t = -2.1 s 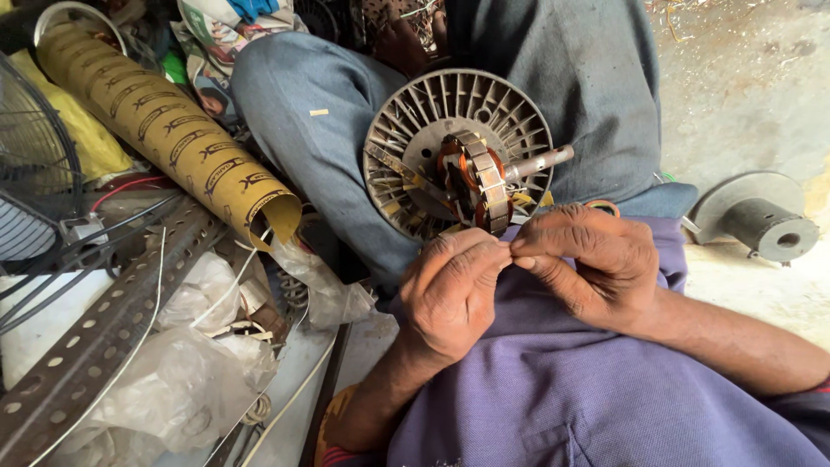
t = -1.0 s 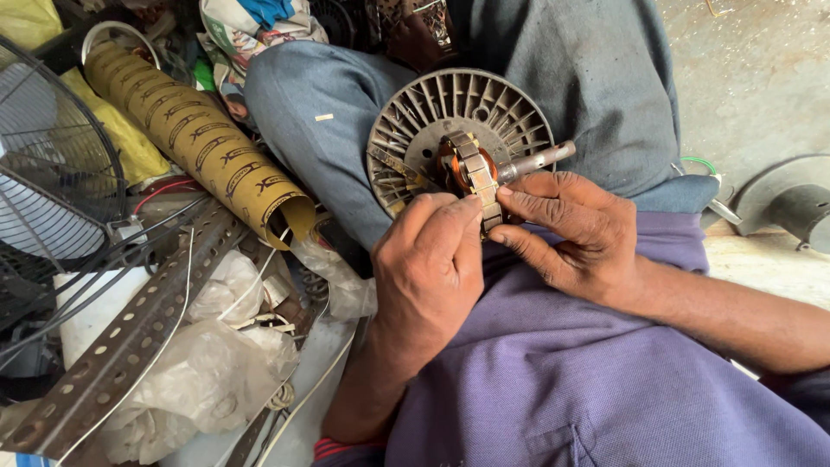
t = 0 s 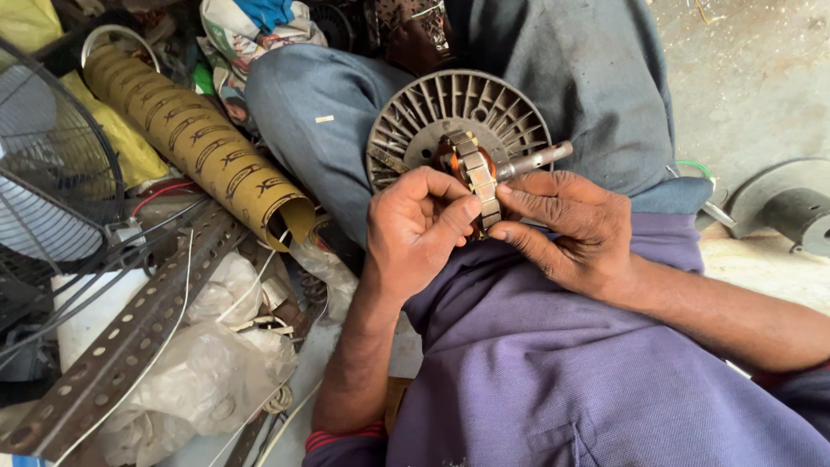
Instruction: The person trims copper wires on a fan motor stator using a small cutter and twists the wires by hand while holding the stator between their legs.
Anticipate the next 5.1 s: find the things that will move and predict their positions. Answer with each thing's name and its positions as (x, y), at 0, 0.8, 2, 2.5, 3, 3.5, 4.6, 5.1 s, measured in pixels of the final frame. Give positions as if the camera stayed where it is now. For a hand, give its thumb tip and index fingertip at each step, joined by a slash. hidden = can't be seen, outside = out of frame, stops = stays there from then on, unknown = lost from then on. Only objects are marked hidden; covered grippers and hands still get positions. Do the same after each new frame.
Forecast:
orange-handled scissors: (594, 211) (594, 211) (505, 273) (525, 267) (530, 259) (597, 239) hidden hidden
longer yellow insulation strip: hidden hidden (462, 245) (461, 243) (392, 177) hidden hidden hidden
left hand: (473, 198)/(462, 191) (383, 227)/(376, 219) (450, 259)/(429, 221) (450, 257)/(432, 218) (388, 180)/(380, 166) unknown
right hand: (501, 234)/(507, 189) (520, 235)/(523, 180) (533, 304)/(500, 253) (552, 300)/(516, 251) (570, 284)/(525, 240) (640, 269)/(604, 228) (538, 209)/(550, 178) (552, 212)/(553, 205)

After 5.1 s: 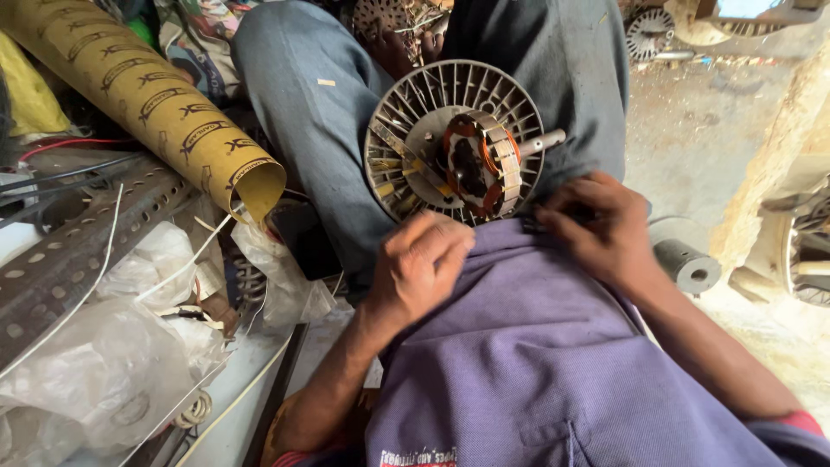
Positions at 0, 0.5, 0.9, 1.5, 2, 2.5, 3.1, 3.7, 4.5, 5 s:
orange-handled scissors: hidden (582, 238) (569, 236) (528, 270) (534, 265) (493, 221) stops
small yellow insulation strip: hidden (500, 237) (476, 219) (491, 224) (496, 232) (525, 265) (519, 251) (482, 214) (522, 192) (508, 188)
left hand: (472, 236)/(469, 227) (494, 242)/(495, 227) (469, 223)/(455, 196) (482, 229)/(458, 198) (488, 242)/(466, 204) (514, 280)/(530, 265) (507, 248)/(506, 236) (474, 215)/(471, 201) (509, 191)/(518, 174) (495, 189)/(496, 177)
right hand: (546, 213)/(549, 207) (588, 257)/(574, 227) (582, 263)/(565, 221) (541, 312)/(521, 243) (552, 288)/(526, 242) (551, 273)/(533, 251) (528, 261)/(534, 229) (507, 238)/(477, 102) (537, 193)/(491, 90) (534, 193)/(491, 90)

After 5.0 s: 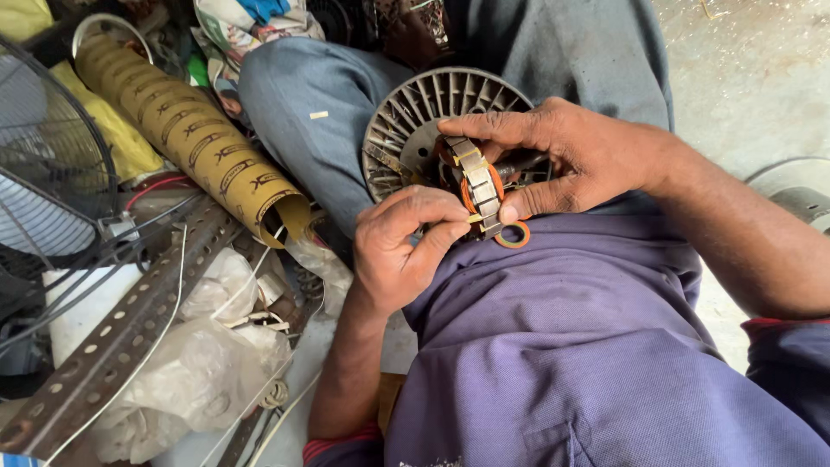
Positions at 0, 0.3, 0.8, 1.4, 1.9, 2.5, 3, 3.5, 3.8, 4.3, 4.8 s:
orange-handled scissors: (503, 227) (503, 227) (503, 227) (503, 227) (526, 186) (549, 220) (507, 267) (532, 253) (527, 234) (542, 224) (542, 224)
small yellow insulation strip: hidden hidden hidden hidden hidden hidden (459, 245) (479, 265) (492, 278) (517, 264) (504, 271)
left hand: (464, 219)/(459, 210) (474, 219)/(460, 212) (383, 206)/(379, 203) (440, 239)/(441, 230) (453, 238)/(450, 236) (425, 235)/(420, 219) (451, 252)/(431, 215) (442, 252)/(417, 214) (477, 278)/(470, 275) (502, 274)/(501, 256) (498, 266)/(491, 258)
right hand: (506, 216)/(442, 121) (503, 220)/(439, 125) (487, 194)/(436, 123) (526, 236)/(514, 216) (548, 227)/(514, 196) (587, 241)/(533, 203) (516, 312)/(485, 248) (547, 283)/(513, 234) (555, 279)/(519, 251) (535, 267)/(529, 248) (509, 262)/(518, 248)

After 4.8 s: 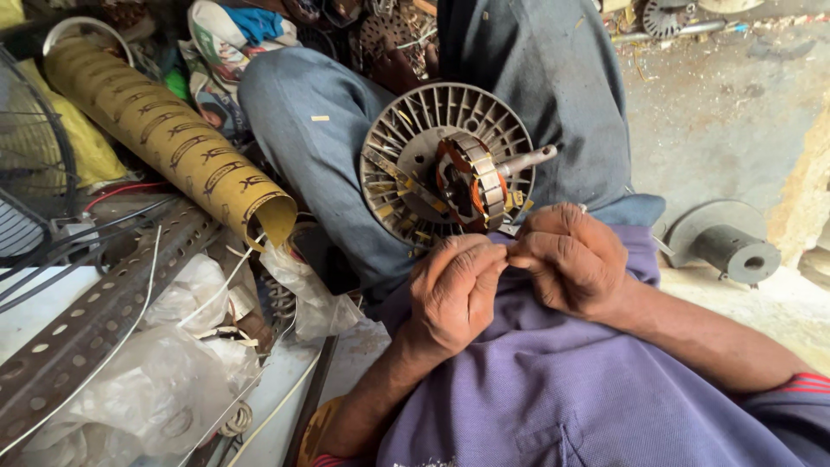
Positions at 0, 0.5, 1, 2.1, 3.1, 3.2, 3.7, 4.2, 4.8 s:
copper-wound motor stator with shaft: (472, 180) (480, 164) (482, 160) (474, 166) (461, 168) (462, 167) (460, 168) (466, 164) (474, 164)
small yellow insulation strip: (506, 257) (485, 162) hidden (481, 145) hidden hidden hidden hidden hidden
small yellow insulation strip: hidden hidden hidden hidden hidden hidden hidden (434, 191) (468, 173)
left hand: (501, 251)/(495, 241) (473, 168)/(470, 156) (488, 158)/(483, 152) (460, 174)/(473, 148) (412, 190)/(406, 171) (415, 191)/(408, 182) (399, 163)/(398, 147) (429, 188)/(422, 176) (468, 195)/(466, 176)
right hand: (510, 250)/(521, 235) (491, 224)/(510, 151) (499, 221)/(515, 146) (501, 218)/(504, 146) (480, 212)/(446, 90) (482, 205)/(437, 85) (486, 162)/(430, 96) (491, 184)/(425, 94) (510, 174)/(429, 99)

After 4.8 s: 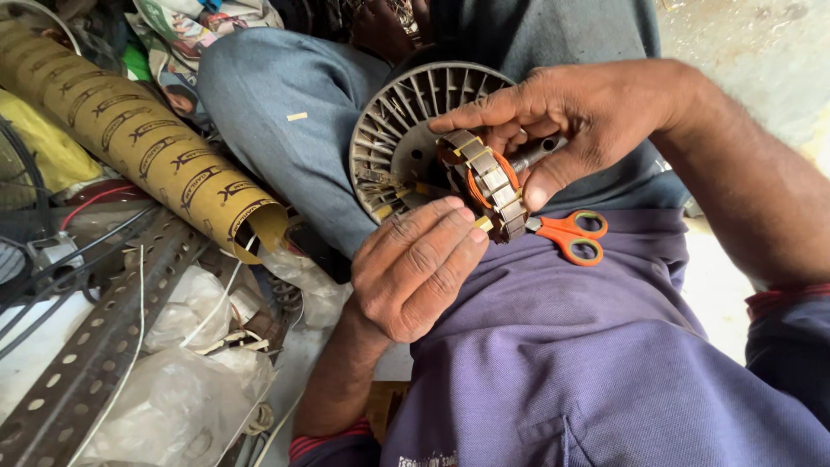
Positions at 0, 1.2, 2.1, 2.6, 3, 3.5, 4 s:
copper-wound motor stator with shaft: (484, 184) (491, 187) (494, 173) (488, 186) (492, 189) (496, 178) (506, 191)
small yellow insulation strip: (484, 224) (503, 214) hidden hidden (506, 218) hidden hidden
left hand: (486, 246)/(483, 231) (487, 243)/(490, 222) (500, 239)/(488, 214) (495, 249)/(496, 221) (493, 250)/(499, 223) (503, 224)/(492, 212) (499, 202)/(499, 202)
right hand: (530, 212)/(428, 129) (531, 207)/(438, 130) (528, 200)/(440, 129) (526, 202)/(440, 135) (527, 205)/(441, 137) (522, 203)/(441, 134) (523, 208)/(442, 147)

